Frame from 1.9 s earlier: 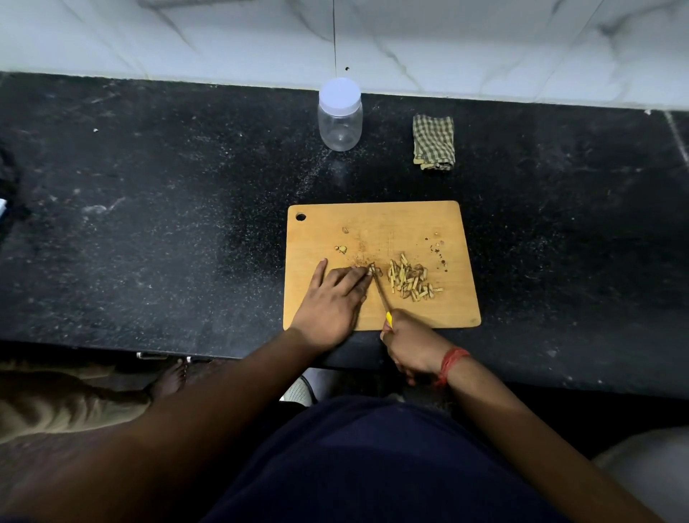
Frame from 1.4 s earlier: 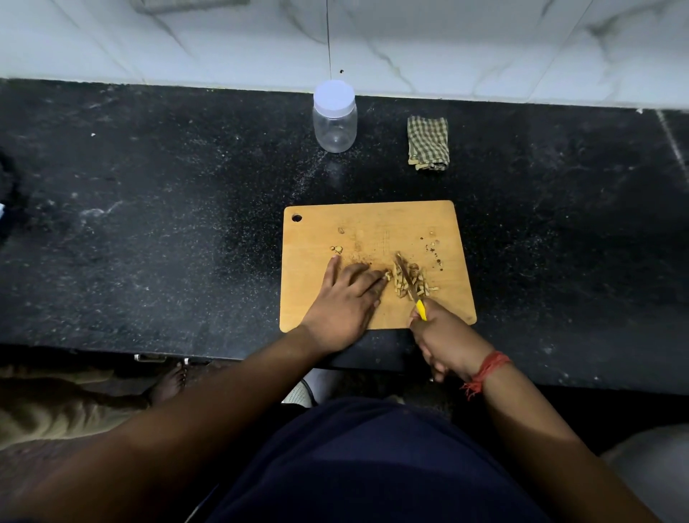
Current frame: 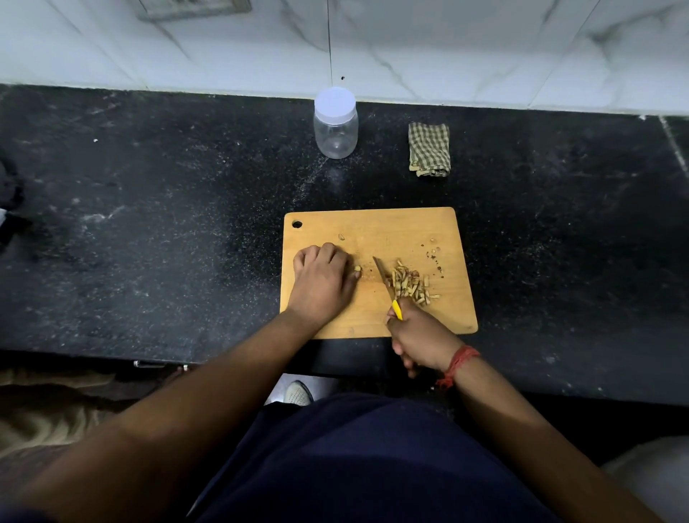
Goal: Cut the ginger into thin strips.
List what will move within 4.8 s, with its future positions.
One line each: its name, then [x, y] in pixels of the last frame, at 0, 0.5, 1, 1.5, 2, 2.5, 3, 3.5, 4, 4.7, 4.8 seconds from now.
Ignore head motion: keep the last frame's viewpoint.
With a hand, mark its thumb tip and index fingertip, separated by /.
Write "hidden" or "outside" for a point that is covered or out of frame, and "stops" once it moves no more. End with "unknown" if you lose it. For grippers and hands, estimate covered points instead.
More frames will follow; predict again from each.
yellow-handled knife: [396, 308] [378, 305] [374, 306] [410, 319] [422, 310] [418, 306] [426, 305] [443, 309] [487, 322] [422, 296] [416, 294]
left hand: [355, 272]/[345, 262] [352, 291]/[352, 270] [351, 293]/[353, 273] [357, 298]/[359, 272] [325, 272]/[325, 258] [378, 278]/[371, 273] [345, 275]/[346, 266] [383, 255]/[380, 252] [408, 239]/[408, 229] [360, 256]/[364, 251] [362, 263]/[365, 256]
right hand: [385, 315]/[387, 320] [370, 313]/[370, 314] [374, 323]/[370, 327] [401, 331]/[401, 338] [409, 318]/[410, 325] [404, 314]/[406, 321] [413, 311]/[413, 315] [429, 318]/[429, 323] [468, 323]/[469, 333] [408, 303]/[407, 308] [404, 302]/[403, 308]

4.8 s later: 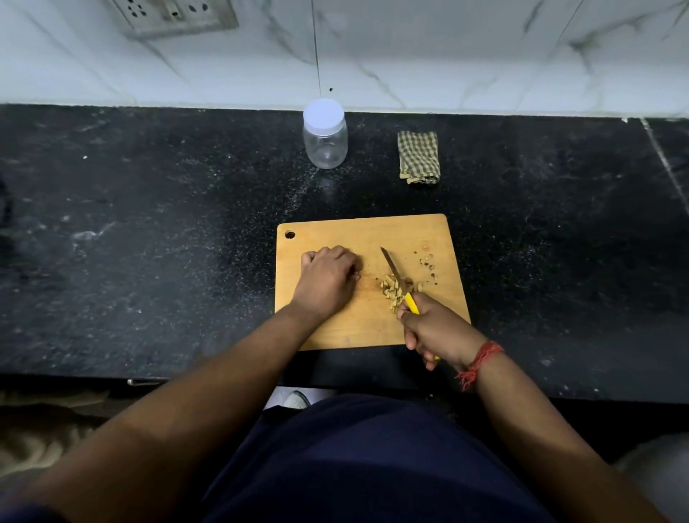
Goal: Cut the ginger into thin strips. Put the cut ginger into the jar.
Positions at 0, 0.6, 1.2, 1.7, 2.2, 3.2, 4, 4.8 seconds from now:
yellow-handled knife: [410, 302] [395, 304] [368, 307] [361, 307] [381, 342] [456, 328] [520, 308] hidden
left hand: [355, 273]/[358, 265] [353, 274]/[354, 266] [346, 293]/[350, 274] [346, 300]/[350, 280] [346, 302]/[350, 279] [386, 308]/[378, 279] [398, 296]/[389, 263] [387, 274]/[373, 233]
right hand: [398, 310]/[398, 316] [385, 313]/[386, 321] [366, 318]/[366, 317] [362, 323]/[362, 326] [376, 350]/[379, 356] [424, 321]/[424, 328] [494, 308]/[509, 300] [440, 277]/[471, 245]

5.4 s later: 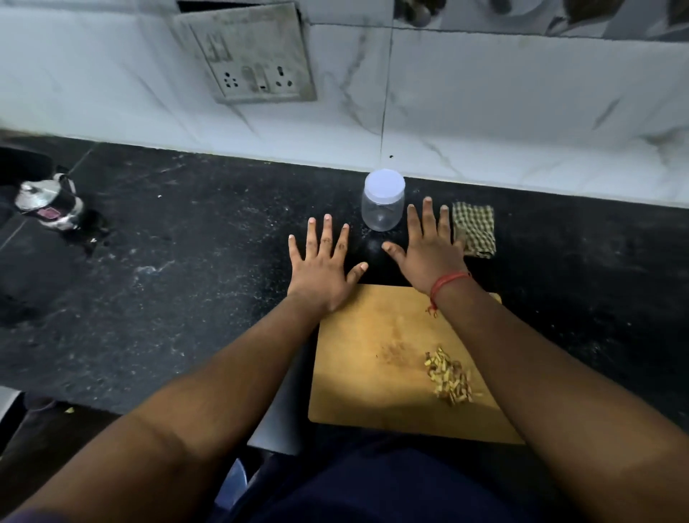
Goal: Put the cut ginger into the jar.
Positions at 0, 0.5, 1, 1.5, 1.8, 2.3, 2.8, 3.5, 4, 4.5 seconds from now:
clear plastic jar: [382, 210] [379, 213] [380, 284] [396, 327] [388, 343] [373, 354] [349, 340] [343, 340] stops
pale lavender jar lid: [384, 184] [381, 187] [387, 255] [412, 305] [405, 345] [383, 356] [407, 318] [385, 321] stops
bunch of cut ginger strips: [448, 376] [448, 376] [448, 376] [448, 376] [448, 376] [448, 376] [448, 376] [448, 376] [440, 370] [429, 358]
left hand: [364, 261]/[342, 223] [369, 238]/[343, 204] [392, 297]/[363, 247] [407, 351]/[394, 293] [403, 377]/[387, 308] [384, 390]/[370, 325] [368, 383]/[332, 310] [364, 379]/[333, 315] stops
right hand: [386, 241]/[413, 205] [373, 202]/[386, 165] [375, 257]/[395, 228] [396, 295]/[409, 278] [403, 345]/[376, 314] [368, 340]/[377, 292] [392, 311]/[414, 283] [409, 314]/[418, 298] [435, 384]/[432, 352] [437, 362]/[426, 346]

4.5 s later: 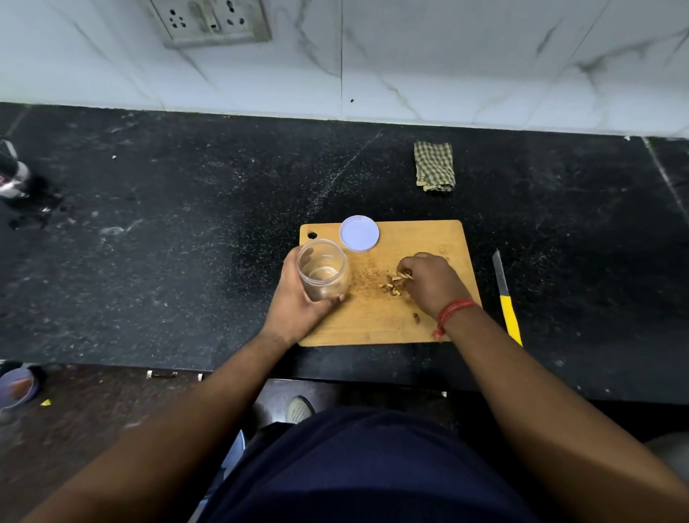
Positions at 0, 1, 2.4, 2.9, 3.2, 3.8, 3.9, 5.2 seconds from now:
bunch of cut ginger strips: [403, 280] [326, 272] stops
right hand: [410, 280]/[399, 269] [338, 238]/[322, 241] [400, 284]/[400, 256] [398, 292]/[381, 288] [390, 278]/[384, 276] [324, 259]/[308, 260] [335, 242]/[318, 245] [389, 289]/[370, 283]

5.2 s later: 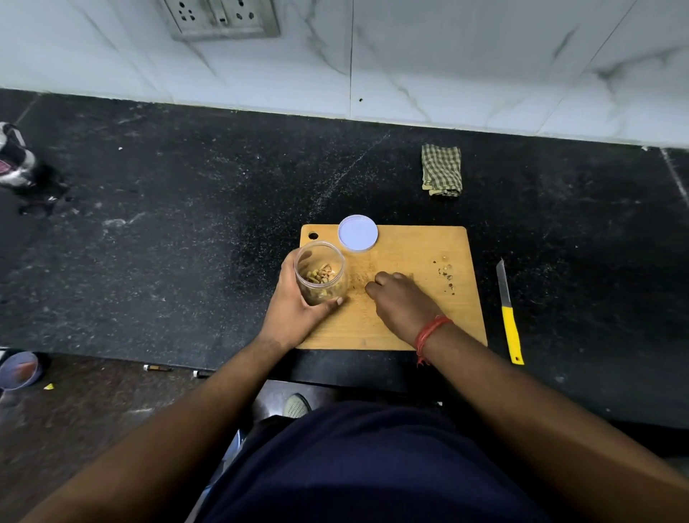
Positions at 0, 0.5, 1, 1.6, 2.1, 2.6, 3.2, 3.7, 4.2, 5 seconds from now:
pale lavender jar lid: [357, 233] [357, 233] [357, 233] [357, 233] [354, 233] [352, 232] [344, 210] [313, 266] stops
bunch of cut ginger strips: [321, 277] [320, 277] [322, 278] [323, 277] [324, 277] [324, 277] [324, 278] [318, 296] [321, 296] hidden
right hand: [387, 295]/[369, 287] [365, 241]/[361, 235] [359, 218]/[350, 217] [352, 267]/[347, 266] [325, 238]/[320, 232] [348, 250]/[345, 210] [338, 225]/[359, 221] [321, 288]/[291, 251] [315, 278]/[343, 252] [302, 290]/[304, 247]

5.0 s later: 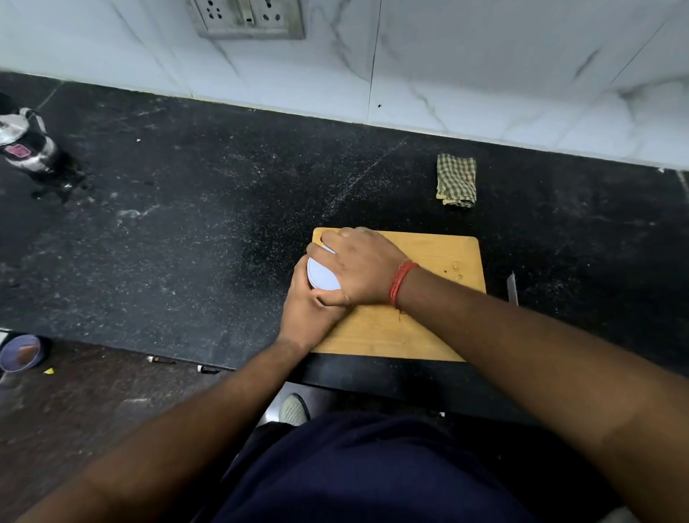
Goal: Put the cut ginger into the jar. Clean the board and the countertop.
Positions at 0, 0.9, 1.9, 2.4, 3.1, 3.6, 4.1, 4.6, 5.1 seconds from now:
yellow-handled knife: [512, 291] [512, 291] [512, 291] [512, 291] [544, 343] [552, 339] [523, 327] [482, 326] [198, 466]
wooden cutting board: [396, 294] [396, 294] [396, 294] [396, 294] [396, 294] [396, 294] [394, 297] [347, 309] [181, 417]
clear plastic jar: [328, 285] [334, 287] [368, 177] stops
pale lavender jar lid: [327, 269] [334, 270] [371, 153] stops
bunch of cut ginger strips: hidden [331, 302] [368, 190] stops
left hand: [353, 301]/[323, 254] [336, 307]/[309, 261] [363, 177]/[355, 150] [360, 255]/[343, 217] [393, 317]/[389, 276] [356, 306]/[332, 276] [314, 279]/[306, 275] [250, 321]/[260, 317] [73, 498]/[88, 485]
right hand: [314, 292]/[317, 250] [333, 274]/[353, 251] [374, 153]/[380, 154] [408, 243]/[423, 216] [514, 342]/[532, 340] [512, 318]/[513, 320] [496, 318]/[500, 311] [454, 294]/[460, 291] [275, 349]/[279, 341]

